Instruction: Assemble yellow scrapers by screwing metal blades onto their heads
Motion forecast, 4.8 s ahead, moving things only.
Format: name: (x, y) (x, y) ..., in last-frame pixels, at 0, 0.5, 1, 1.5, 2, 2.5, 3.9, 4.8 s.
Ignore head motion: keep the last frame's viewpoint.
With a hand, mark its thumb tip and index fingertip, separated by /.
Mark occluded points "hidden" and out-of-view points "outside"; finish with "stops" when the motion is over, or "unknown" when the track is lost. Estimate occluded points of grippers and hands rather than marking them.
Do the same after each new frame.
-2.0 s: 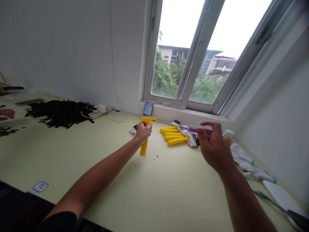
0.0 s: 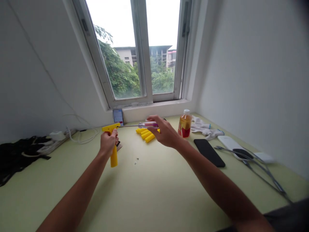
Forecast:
yellow plastic scraper: (113, 143) (111, 142) (108, 141) (105, 140) (108, 145) (114, 143) (121, 141) (127, 146)
purple-handled screwdriver: (142, 125) (135, 122) (133, 140) (132, 153) stops
right hand: (148, 126)/(148, 119) (148, 126)/(149, 118) (147, 136)/(147, 131) (138, 157)/(135, 159) (136, 159)/(135, 163) (137, 156)/(135, 157) (138, 146)/(136, 146) (141, 142)/(140, 145)

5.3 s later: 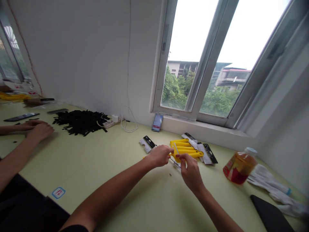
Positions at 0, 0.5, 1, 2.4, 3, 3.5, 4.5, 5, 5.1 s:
yellow plastic scraper: (164, 153) (163, 151) (158, 154) (168, 160) (167, 157) (159, 147) stops
purple-handled screwdriver: (176, 166) (176, 166) (176, 166) (176, 166) (176, 166) (180, 153) (200, 145) (207, 143) (205, 141)
left hand: (170, 157)/(173, 155) (167, 155)/(172, 149) (170, 150)/(171, 145) (180, 155)/(179, 148) (176, 150)/(175, 144) (167, 139)/(163, 134) stops
right hand: (182, 159)/(179, 159) (183, 158)/(181, 159) (173, 171)/(169, 174) (184, 148)/(187, 143) (187, 147)/(187, 144) (185, 156)/(184, 156) (210, 146)/(209, 148) (214, 145)/(212, 140) (213, 144)/(213, 138)

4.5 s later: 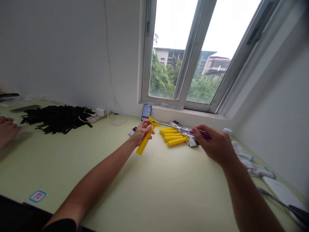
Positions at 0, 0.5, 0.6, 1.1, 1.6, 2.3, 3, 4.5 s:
yellow plastic scraper: (146, 137) (146, 137) (146, 137) (146, 137) (146, 138) (147, 138) (147, 139) (136, 126)
purple-handled screwdriver: (183, 130) (190, 127) (189, 125) (189, 127) (187, 126) (188, 128) (189, 128) (176, 148)
left hand: (153, 127)/(151, 124) (154, 127)/(150, 124) (154, 127)/(149, 124) (155, 127)/(150, 125) (155, 128)/(150, 126) (155, 129)/(150, 126) (156, 130)/(151, 127) (141, 118)/(139, 114)
right hand: (193, 130)/(193, 132) (197, 129)/(196, 124) (196, 128)/(197, 123) (195, 127)/(196, 123) (191, 129)/(194, 123) (192, 130)/(194, 124) (193, 130)/(193, 121) (184, 152)/(177, 144)

